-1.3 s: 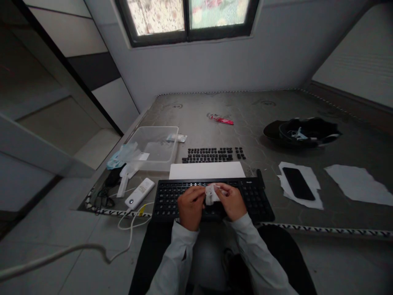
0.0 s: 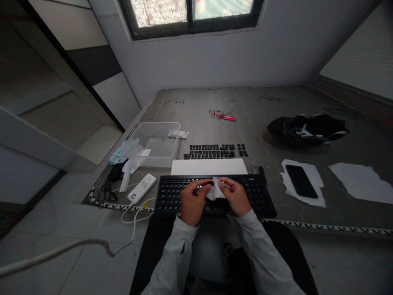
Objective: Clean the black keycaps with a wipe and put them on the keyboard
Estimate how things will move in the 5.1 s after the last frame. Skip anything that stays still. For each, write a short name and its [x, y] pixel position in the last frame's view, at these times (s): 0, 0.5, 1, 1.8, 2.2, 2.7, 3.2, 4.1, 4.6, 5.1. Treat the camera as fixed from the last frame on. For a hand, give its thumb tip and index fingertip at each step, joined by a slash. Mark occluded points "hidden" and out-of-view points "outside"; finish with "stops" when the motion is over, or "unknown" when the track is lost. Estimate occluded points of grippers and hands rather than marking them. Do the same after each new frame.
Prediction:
white wipe: [215, 190] [216, 191] [248, 185] [253, 198] [252, 201] [251, 202] [249, 197] [256, 198] [260, 198] [232, 207]
black keycap: [212, 184] [212, 183] [248, 172] [237, 194] [236, 200] [237, 200] [238, 202] hidden hidden hidden
left hand: [210, 186]/[210, 182] [212, 188]/[212, 182] [213, 187]/[212, 184] [230, 196]/[229, 197] [226, 193]/[225, 194] [226, 194]/[226, 195] [228, 195]/[228, 196] [225, 194]/[225, 194] [223, 194]/[226, 194] [224, 199]/[227, 199]
right hand: [217, 184]/[214, 181] [216, 185]/[217, 184] [253, 177]/[249, 175] [239, 195]/[237, 194] [239, 201]/[238, 200] [240, 200]/[239, 200] [239, 201]/[243, 199] [240, 204]/[241, 200] [248, 199]/[249, 186] [240, 207]/[239, 190]

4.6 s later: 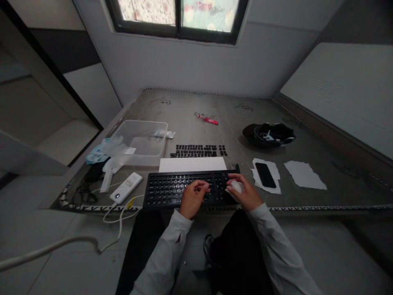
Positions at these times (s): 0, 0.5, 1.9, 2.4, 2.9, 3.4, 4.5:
white wipe: [236, 187] [215, 195] [189, 185] [190, 185] [182, 182] [193, 181] [196, 181]
black keycap: [225, 154] [225, 154] [225, 154] [225, 151] [194, 170] [194, 174] hidden
left hand: [208, 185]/[209, 186] [208, 188]/[210, 190] [183, 175]/[181, 173] [183, 173]/[182, 172] [174, 173]/[177, 171] [191, 175]/[190, 173] [189, 174]/[189, 173]
right hand: [227, 188]/[228, 178] [221, 194]/[220, 181] [227, 153]/[229, 153] [226, 152]/[227, 153] [196, 173]/[196, 174] [196, 180]/[195, 180] [200, 172]/[195, 173]

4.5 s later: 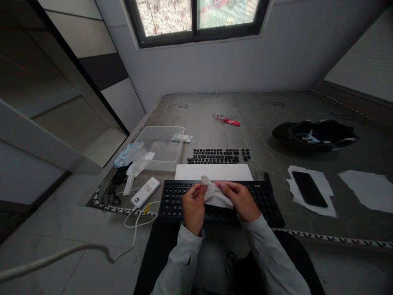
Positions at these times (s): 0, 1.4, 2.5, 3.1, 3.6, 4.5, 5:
white wipe: [215, 194] [219, 192] [213, 187] [217, 182] [211, 185] [218, 184] [212, 194]
left hand: [206, 186]/[207, 184] [217, 194]/[214, 190] [212, 190]/[215, 187] [216, 193]/[213, 185] [210, 191]/[212, 191] [216, 192]/[214, 192] [211, 192]/[212, 192]
right hand: [220, 185]/[214, 185] [215, 189]/[213, 187] [214, 191]/[213, 188] [217, 185]/[217, 186] [214, 192]/[212, 189] [217, 188]/[217, 186] [217, 191]/[218, 194]

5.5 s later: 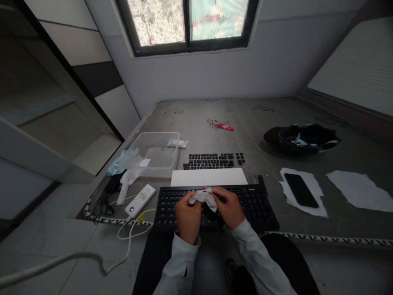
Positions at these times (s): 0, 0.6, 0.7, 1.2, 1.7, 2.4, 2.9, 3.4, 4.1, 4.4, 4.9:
white wipe: [205, 197] [207, 197] [208, 196] [208, 198] [202, 198] [208, 191] [207, 193] [208, 195] [214, 208] [220, 213] [221, 212]
left hand: [202, 197]/[203, 195] [203, 196]/[205, 194] [203, 196]/[207, 194] [201, 199]/[207, 200] [200, 197]/[203, 194] [202, 192]/[202, 186] [201, 194]/[206, 191] [204, 195]/[207, 187] [202, 193]/[200, 187] [204, 195]/[205, 187] [209, 197]/[208, 189]
right hand: [210, 194]/[205, 191] [212, 195]/[207, 192] [212, 195]/[207, 192] [210, 196]/[207, 196] [207, 198]/[204, 191] [212, 191]/[209, 186] [211, 193]/[209, 187] [210, 195]/[207, 184] [219, 198]/[214, 197] [213, 194]/[210, 188] [213, 193]/[211, 190]

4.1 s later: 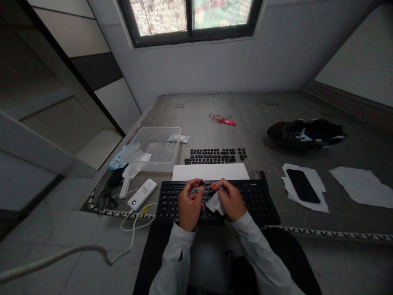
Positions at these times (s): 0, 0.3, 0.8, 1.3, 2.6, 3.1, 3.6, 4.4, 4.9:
white wipe: [215, 202] [221, 207] [222, 206] [223, 207] [263, 214] [262, 215] [261, 214] stops
black keycap: [203, 184] [207, 183] [211, 185] [212, 186] [244, 197] [244, 198] [245, 200] hidden hidden
left hand: [203, 187]/[201, 181] [206, 189]/[206, 182] [210, 191]/[210, 183] [212, 192]/[214, 183] [219, 196]/[222, 194] [219, 195]/[222, 194] [229, 203]/[233, 199] [244, 216]/[247, 203] [242, 217]/[248, 202]
right hand: [220, 193]/[215, 191] [214, 188]/[212, 182] [215, 188]/[213, 184] [214, 189]/[214, 188] [246, 199]/[246, 199] [246, 199]/[246, 200] [246, 200]/[250, 198] stops

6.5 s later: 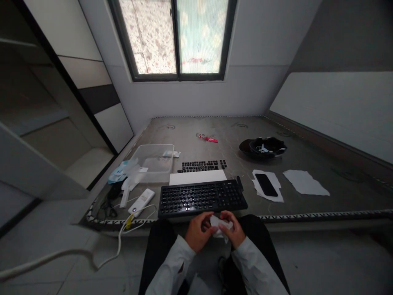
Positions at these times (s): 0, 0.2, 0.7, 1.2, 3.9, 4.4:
white wipe: [220, 225] [211, 240] [201, 247] [204, 247] hidden hidden
left hand: [218, 229]/[215, 215] [205, 240]/[204, 242] [188, 238]/[189, 234] [188, 247]/[191, 233] unknown
right hand: [221, 224]/[222, 215] [212, 237]/[211, 227] [204, 251]/[201, 238] [214, 238]/[214, 228] [229, 167]/[227, 164] [227, 168]/[227, 167]

